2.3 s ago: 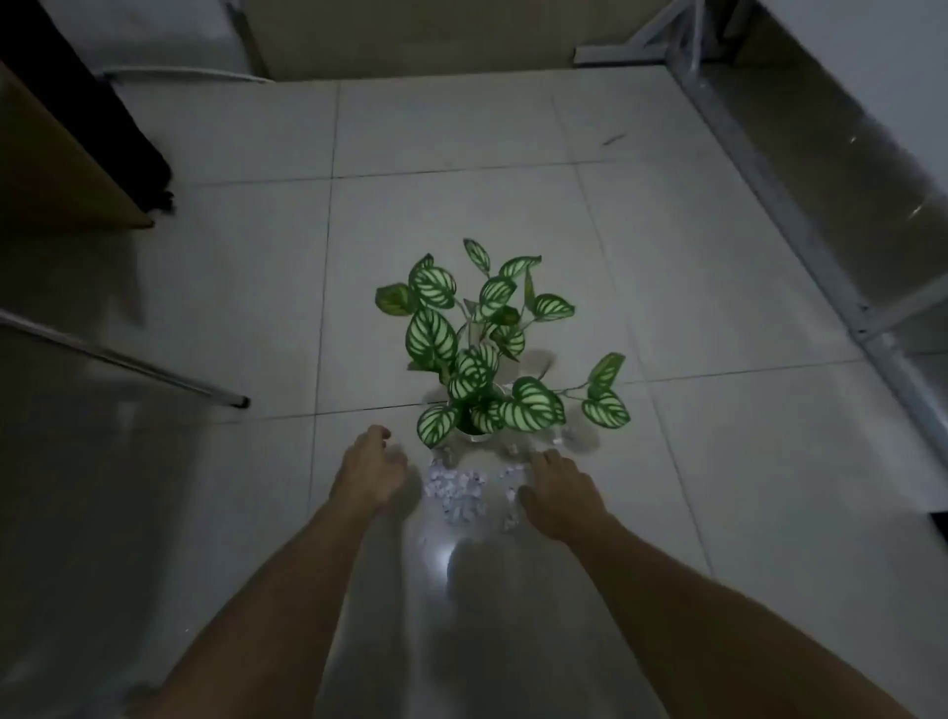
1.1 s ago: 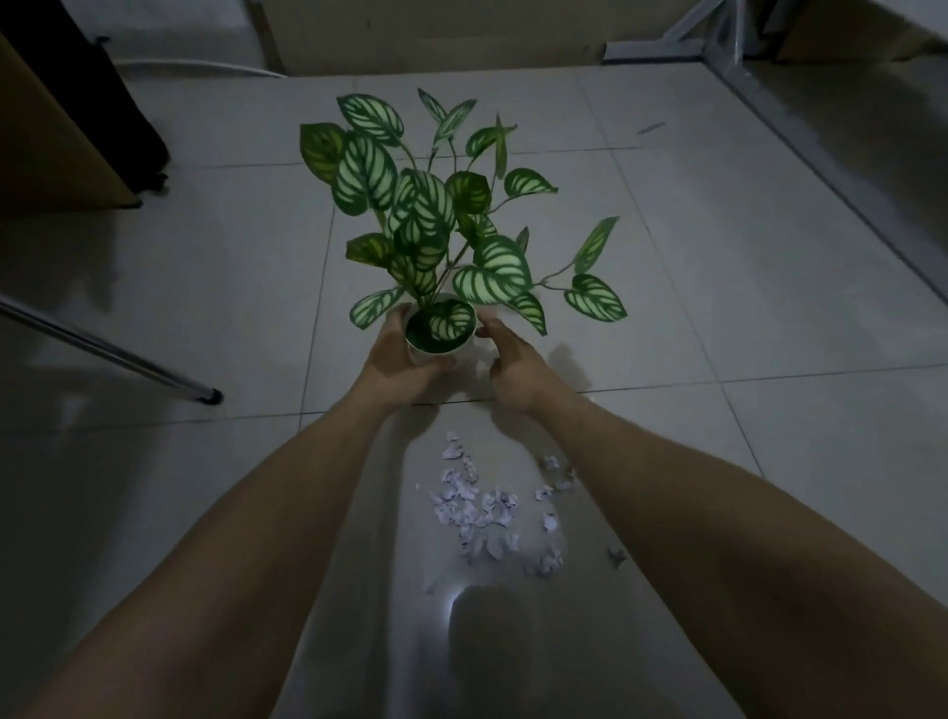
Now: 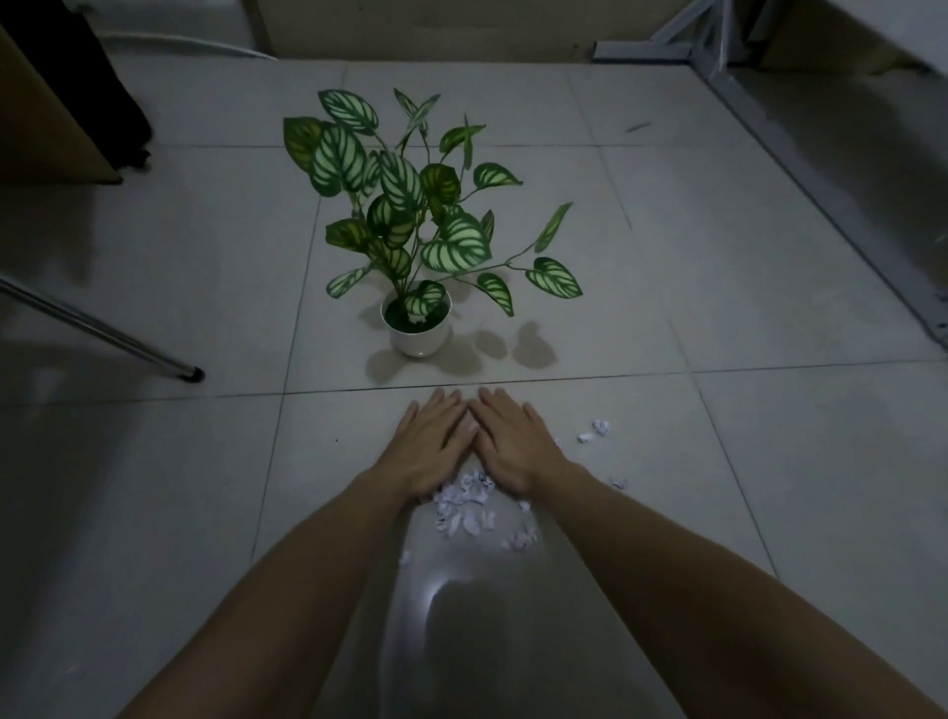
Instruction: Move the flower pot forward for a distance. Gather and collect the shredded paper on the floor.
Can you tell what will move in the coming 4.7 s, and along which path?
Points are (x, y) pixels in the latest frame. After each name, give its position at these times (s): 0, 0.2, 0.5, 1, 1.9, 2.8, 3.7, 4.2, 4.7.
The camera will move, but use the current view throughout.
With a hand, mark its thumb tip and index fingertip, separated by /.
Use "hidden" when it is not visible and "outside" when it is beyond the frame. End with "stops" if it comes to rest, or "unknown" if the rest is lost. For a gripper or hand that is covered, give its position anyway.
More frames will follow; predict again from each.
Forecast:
bunch of white shredded paper: (471, 498) (484, 484) (491, 488) (486, 476) (484, 467) (468, 446) (491, 446) (497, 452) (491, 455)
left hand: (471, 422)/(465, 398) (472, 413)/(460, 389) (511, 440)/(497, 410) (454, 532)/(432, 446) (486, 503)/(469, 427) (450, 429)/(457, 434) (463, 408)/(473, 434) (499, 460)/(484, 413) (479, 443)/(469, 434)
right hand: (476, 423)/(474, 397) (552, 396)/(555, 383) (525, 432)/(529, 409) (575, 474)/(597, 459) (476, 499)/(495, 433) (500, 446)/(509, 446) (535, 403)/(539, 446) (501, 466)/(537, 446) (521, 457)/(532, 460)

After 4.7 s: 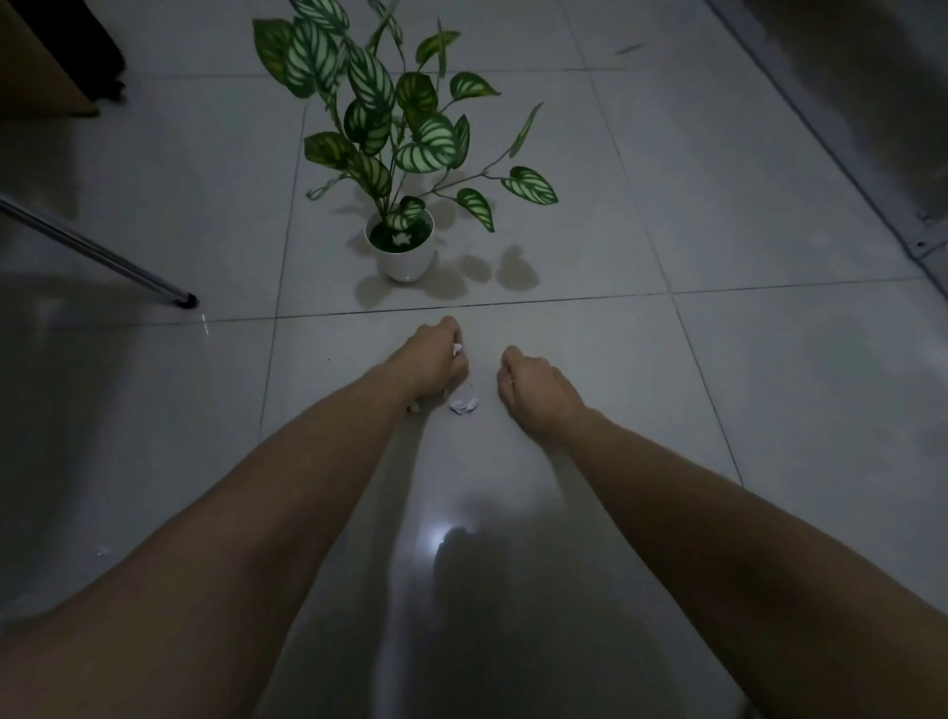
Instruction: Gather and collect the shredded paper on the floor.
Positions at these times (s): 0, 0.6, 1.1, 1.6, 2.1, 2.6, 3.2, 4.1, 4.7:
bunch of white shredded paper: (477, 374) (460, 370) (451, 382) (449, 400) (430, 389) (431, 372) (421, 387) (403, 375) (403, 399)
left hand: (463, 358)/(454, 351) (434, 333)/(421, 367) (402, 354)/(406, 376) (416, 413)/(402, 407) (386, 365)/(386, 375) (388, 345)/(401, 363) (392, 379)/(379, 379) (347, 352)/(364, 358) (373, 440)/(362, 424)
right hand: (503, 370)/(514, 374) (500, 392)/(524, 390) (496, 387)/(519, 398) (492, 386)/(492, 386) (450, 406)/(467, 411) (459, 374)/(474, 392) (446, 391)/(458, 386) (456, 399)/(450, 390) (438, 395)/(425, 384)

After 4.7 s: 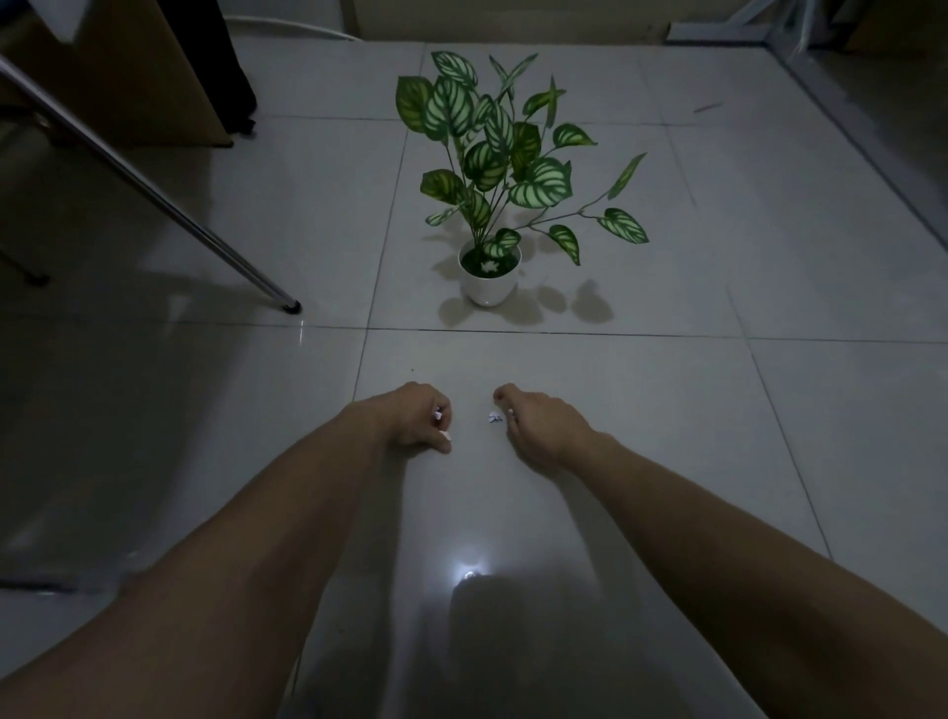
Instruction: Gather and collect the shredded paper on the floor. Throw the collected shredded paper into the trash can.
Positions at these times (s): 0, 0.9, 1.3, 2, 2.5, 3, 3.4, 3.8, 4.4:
bunch of white shredded paper: (474, 415) (507, 346) (596, 339) (909, 341) outside hidden hidden outside outside
left hand: (449, 450)/(440, 433) (451, 328)/(433, 343) (535, 336)/(526, 340) (865, 312)/(854, 302) outside unknown
right hand: (513, 413)/(500, 402) (582, 365)/(576, 369) (662, 345)/(658, 355) outside/(934, 377) outside unknown

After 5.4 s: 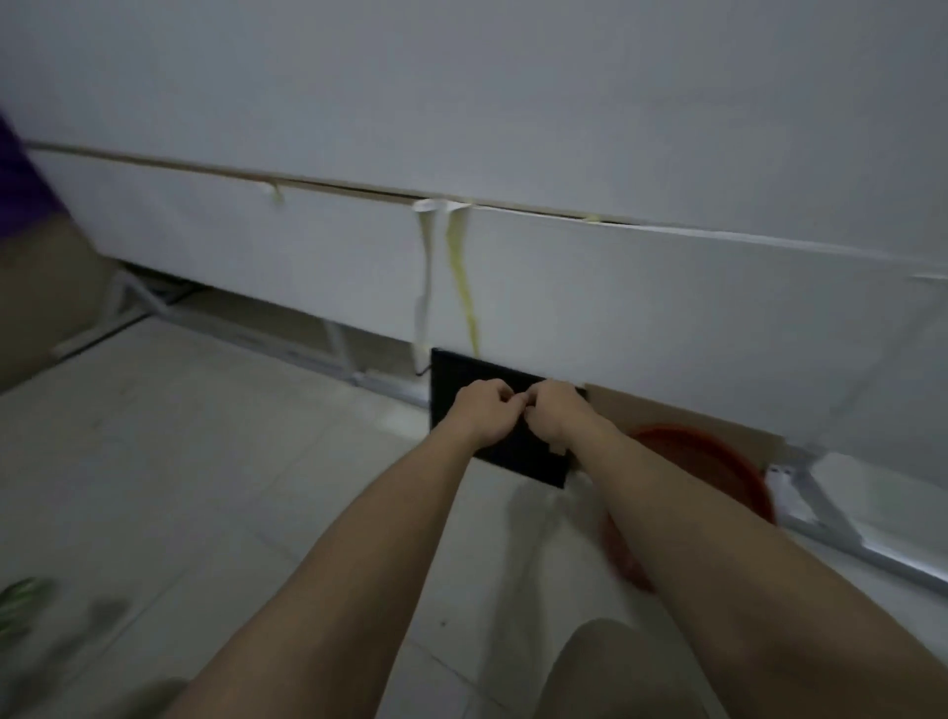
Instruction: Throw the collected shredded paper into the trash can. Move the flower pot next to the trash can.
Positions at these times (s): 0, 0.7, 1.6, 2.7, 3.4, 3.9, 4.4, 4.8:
white flower pot with striped-leaf plant: (18, 605) (18, 605) outside (137, 446) (418, 407) (513, 459) (549, 474) (553, 475)
left hand: (526, 394)/(514, 402) (35, 639)/(41, 659) outside (165, 501)/(124, 487) (408, 479)/(408, 440) (497, 520)/(500, 481) (528, 534)/(534, 505) (535, 537)/(529, 510)
right hand: (530, 411)/(522, 412) (95, 619)/(95, 612) (53, 677)/(52, 670) (173, 522)/(190, 480) (417, 479)/(446, 445) (532, 506)/(535, 482) (567, 499)/(578, 518) (574, 547)/(577, 541)

